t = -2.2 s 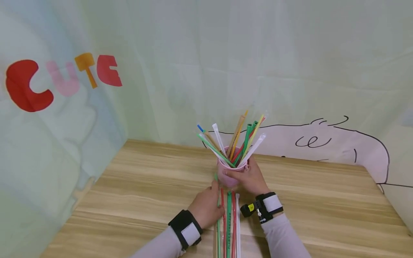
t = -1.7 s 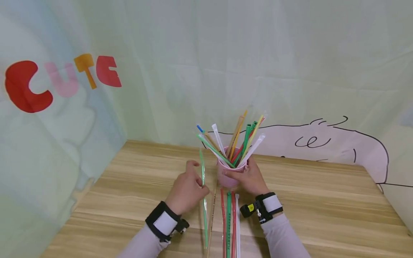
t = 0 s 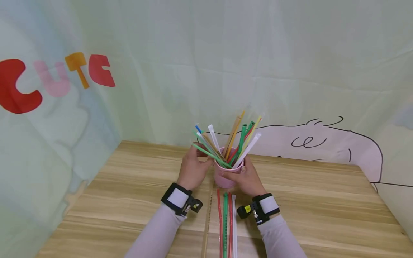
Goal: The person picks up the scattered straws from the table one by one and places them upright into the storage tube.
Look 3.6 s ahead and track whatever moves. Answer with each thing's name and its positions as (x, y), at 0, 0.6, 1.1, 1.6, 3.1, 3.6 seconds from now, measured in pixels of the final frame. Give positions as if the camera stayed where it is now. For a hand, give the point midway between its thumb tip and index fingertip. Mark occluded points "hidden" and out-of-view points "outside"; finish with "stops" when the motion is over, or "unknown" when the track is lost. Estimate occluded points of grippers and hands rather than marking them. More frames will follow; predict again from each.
white wrapped straw: (234, 229) (234, 229) (234, 229) (234, 229) (242, 231) (260, 203)
left hand: (203, 152) (221, 158) (227, 159) stops
right hand: (220, 161) (222, 161) (222, 162) (223, 164) (229, 209) (258, 171)

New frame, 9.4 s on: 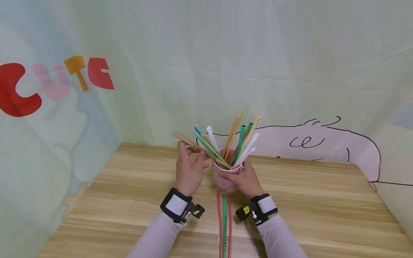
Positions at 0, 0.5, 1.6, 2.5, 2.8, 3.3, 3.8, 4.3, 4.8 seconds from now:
brown paper-wrapped straw: (203, 150) (212, 154) stops
red straw: (230, 228) (230, 228) (230, 228) (230, 228) (230, 228) (229, 227) (231, 227) (242, 222) (255, 213)
left hand: (192, 146) (203, 152) (226, 161) stops
right hand: (218, 161) (218, 160) (220, 162) (228, 174) (227, 193) (222, 214) (222, 217) (231, 210) (246, 195)

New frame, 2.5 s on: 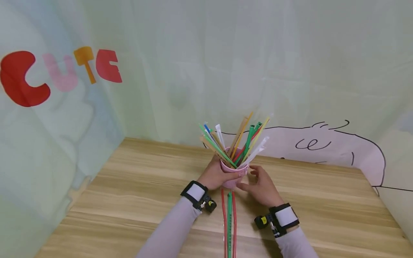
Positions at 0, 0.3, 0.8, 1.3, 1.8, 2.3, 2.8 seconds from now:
red straw: (235, 226) (235, 226) (234, 226) (237, 226) (248, 222) (262, 213) (272, 195)
right hand: (234, 173) (233, 192) (228, 213) (227, 216) (237, 209) (254, 195) (269, 173)

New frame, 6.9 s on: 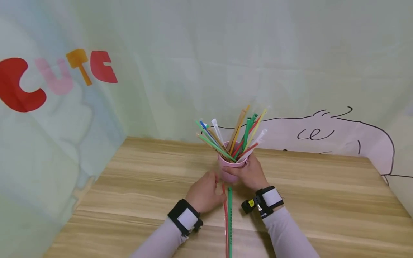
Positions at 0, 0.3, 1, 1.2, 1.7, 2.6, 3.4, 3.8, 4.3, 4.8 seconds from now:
red straw: (226, 220) (226, 221) (212, 222) (207, 221) (193, 210) (188, 159) (196, 138) (205, 142) (211, 145) (214, 147)
left hand: (214, 186) (219, 198) (213, 197) (207, 196) (189, 179) (166, 141) (175, 128) (186, 133) (194, 138) (206, 149)

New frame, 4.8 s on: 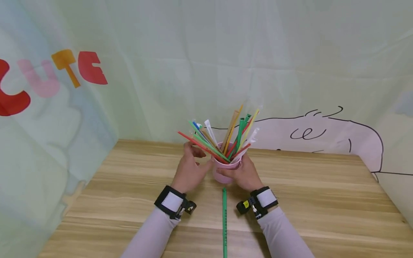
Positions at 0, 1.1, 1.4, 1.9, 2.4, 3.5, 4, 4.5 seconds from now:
dark green wrapped straw: (225, 224) (225, 224) (225, 224) (225, 224) (225, 224) (227, 225) (243, 217) (250, 196)
left hand: (200, 150) (224, 155) stops
right hand: (215, 157) (217, 157) (216, 158) (219, 160) (220, 197) (218, 212) (231, 201) (244, 176)

